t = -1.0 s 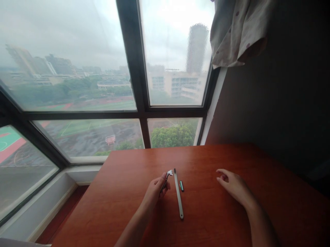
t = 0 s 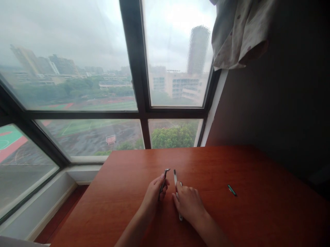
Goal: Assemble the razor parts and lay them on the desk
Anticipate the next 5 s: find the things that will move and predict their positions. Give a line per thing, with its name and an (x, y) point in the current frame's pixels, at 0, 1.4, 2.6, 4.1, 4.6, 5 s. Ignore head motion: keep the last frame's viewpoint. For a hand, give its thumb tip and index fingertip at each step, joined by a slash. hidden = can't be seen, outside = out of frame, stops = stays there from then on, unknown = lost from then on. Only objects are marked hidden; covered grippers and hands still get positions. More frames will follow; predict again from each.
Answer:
pale grey toothbrush: (178, 193) (180, 179) (182, 176) stops
right hand: (176, 194)/(177, 191) (178, 181)/(174, 177) (184, 176)/(179, 179) stops

